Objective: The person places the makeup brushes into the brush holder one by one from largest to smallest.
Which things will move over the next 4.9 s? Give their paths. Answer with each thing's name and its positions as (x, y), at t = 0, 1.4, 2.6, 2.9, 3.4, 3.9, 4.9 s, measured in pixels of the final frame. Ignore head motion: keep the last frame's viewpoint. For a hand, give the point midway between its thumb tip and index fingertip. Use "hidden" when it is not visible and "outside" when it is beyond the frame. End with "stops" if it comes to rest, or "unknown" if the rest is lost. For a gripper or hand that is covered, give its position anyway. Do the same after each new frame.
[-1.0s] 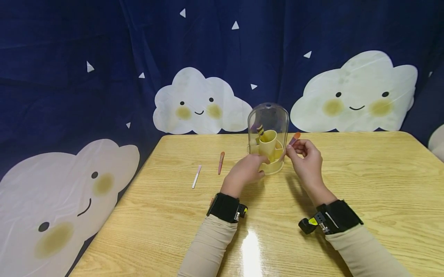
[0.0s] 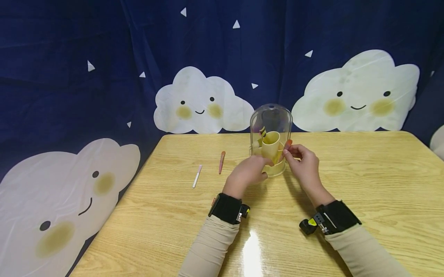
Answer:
left hand: (271, 170) (272, 170) (268, 170) (266, 168) (234, 159) (223, 165) (222, 165)
right hand: (287, 150) (285, 154) (284, 158) stops

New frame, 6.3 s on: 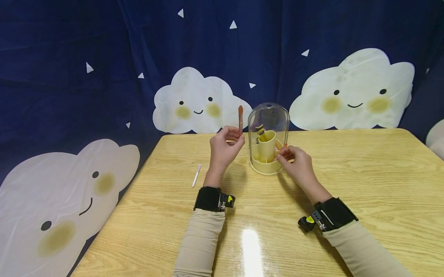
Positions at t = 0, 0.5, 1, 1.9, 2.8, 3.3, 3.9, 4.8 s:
slimmer pink brush with orange bristles: (241, 121) (269, 133) (277, 140) (284, 140) (287, 143) (283, 147) (281, 149) (279, 151)
left hand: (244, 135) (267, 148) (274, 154) (272, 159) (269, 167) (271, 167) stops
right hand: (282, 155) (283, 143) (280, 143) (287, 140) (290, 142) (286, 146) (284, 149) (283, 151)

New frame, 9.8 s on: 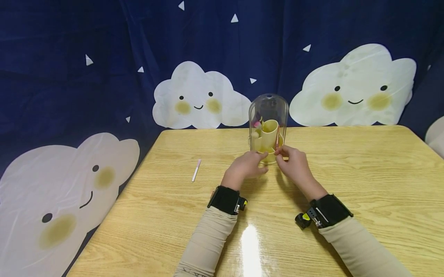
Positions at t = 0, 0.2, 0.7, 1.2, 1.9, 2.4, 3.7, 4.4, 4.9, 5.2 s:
small white and pink brush: (196, 171) (196, 171) (196, 171) (196, 171) (196, 171) (196, 171) (214, 147) (268, 138) (278, 144) (279, 145)
left hand: (269, 160) (266, 160) (267, 162) (264, 162) (203, 157) (196, 172) (217, 152) (266, 148) (273, 153) (271, 155)
right hand: (279, 154) (280, 155) (281, 155) (282, 154) (281, 153) (280, 154) (279, 155) (282, 144) (279, 141) (281, 140)

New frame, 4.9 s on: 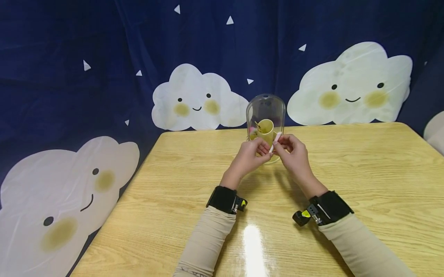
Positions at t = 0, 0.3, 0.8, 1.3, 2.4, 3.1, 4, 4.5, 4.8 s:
small white and pink brush: (275, 143) (276, 144) (275, 146) (275, 146) (276, 149) (276, 152) (275, 150) (271, 148) (267, 149)
left hand: (271, 153) (269, 155) (269, 160) (269, 160) (266, 162) (266, 163) (267, 162) (262, 158) (258, 156)
right hand: (276, 140) (278, 140) (282, 139) (281, 140) (280, 145) (283, 147) (281, 152) (278, 152) (275, 153)

